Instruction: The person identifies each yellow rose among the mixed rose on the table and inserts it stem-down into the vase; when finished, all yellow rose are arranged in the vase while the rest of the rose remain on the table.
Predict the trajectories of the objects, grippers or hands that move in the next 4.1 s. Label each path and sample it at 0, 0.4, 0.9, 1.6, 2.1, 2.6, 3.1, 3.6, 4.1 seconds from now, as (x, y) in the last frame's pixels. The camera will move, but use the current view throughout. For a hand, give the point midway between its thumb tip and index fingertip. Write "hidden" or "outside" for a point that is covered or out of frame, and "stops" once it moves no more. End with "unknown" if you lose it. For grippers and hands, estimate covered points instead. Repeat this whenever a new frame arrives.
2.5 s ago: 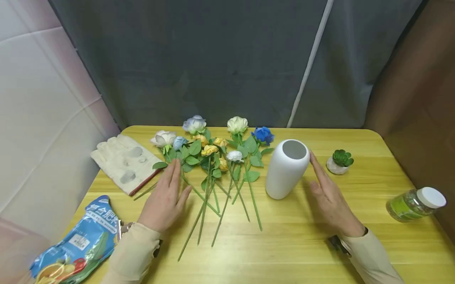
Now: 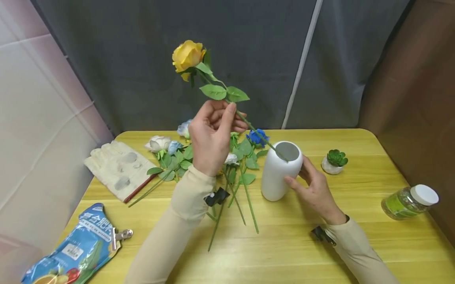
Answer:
yellow rose: (217, 85) (218, 84) (235, 97) (263, 109) (273, 118) (279, 130) stops
left hand: (226, 109) (225, 106) (242, 118) (262, 133) (266, 144) (264, 146) (221, 152) (199, 177) (201, 183)

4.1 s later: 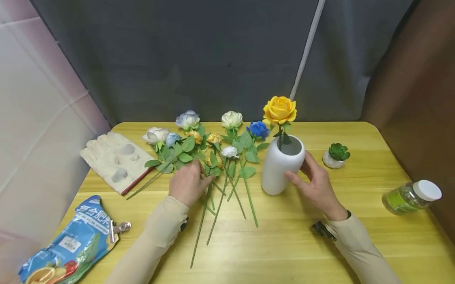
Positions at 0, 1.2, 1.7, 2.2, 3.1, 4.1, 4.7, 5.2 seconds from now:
yellow rose: (210, 174) (204, 154) (207, 135) (209, 117) (185, 94) (245, 101) (268, 115) (269, 116)
left hand: (200, 177) (197, 169) (206, 149) (215, 135) (200, 105) (253, 121) (268, 139) (266, 136)

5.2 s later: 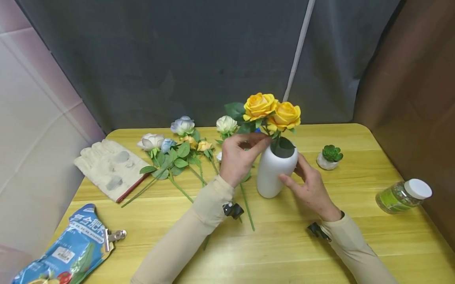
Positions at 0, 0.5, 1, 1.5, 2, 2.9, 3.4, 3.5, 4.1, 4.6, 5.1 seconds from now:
yellow rose: (212, 160) (212, 160) (212, 160) (212, 160) (212, 160) (207, 157) (193, 143) (192, 142) (190, 136) (186, 121) (175, 111)
left hand: (259, 139) (257, 141) (200, 157) (193, 180) (195, 178) (204, 168) (196, 154) (196, 153) (197, 146) (201, 137) (193, 126)

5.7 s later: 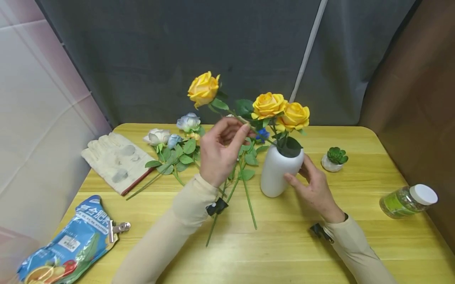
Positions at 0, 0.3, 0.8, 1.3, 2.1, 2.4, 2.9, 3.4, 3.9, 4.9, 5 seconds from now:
yellow rose: (225, 108) (247, 104) (274, 113) (274, 126) (278, 138) stops
yellow rose: (178, 153) (178, 153) (178, 153) (178, 153) (178, 153) (178, 153) (178, 153) (181, 141) (193, 124) (214, 99) (210, 95)
left hand: (239, 127) (254, 129) (267, 141) (263, 143) (171, 155) (160, 165) (163, 167) (167, 158) (195, 148) (228, 128) (226, 125)

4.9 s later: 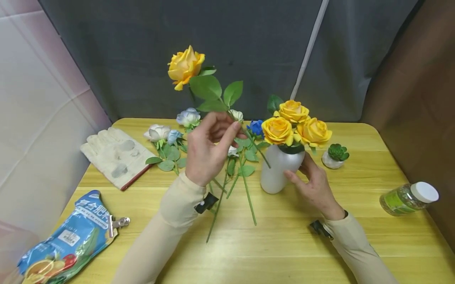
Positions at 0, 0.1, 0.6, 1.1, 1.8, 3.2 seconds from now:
yellow rose: (215, 95) (210, 90) (185, 84) (216, 92) (241, 111) (265, 112)
left hand: (228, 124) (227, 121) (214, 108) (238, 117) (256, 134) (263, 137)

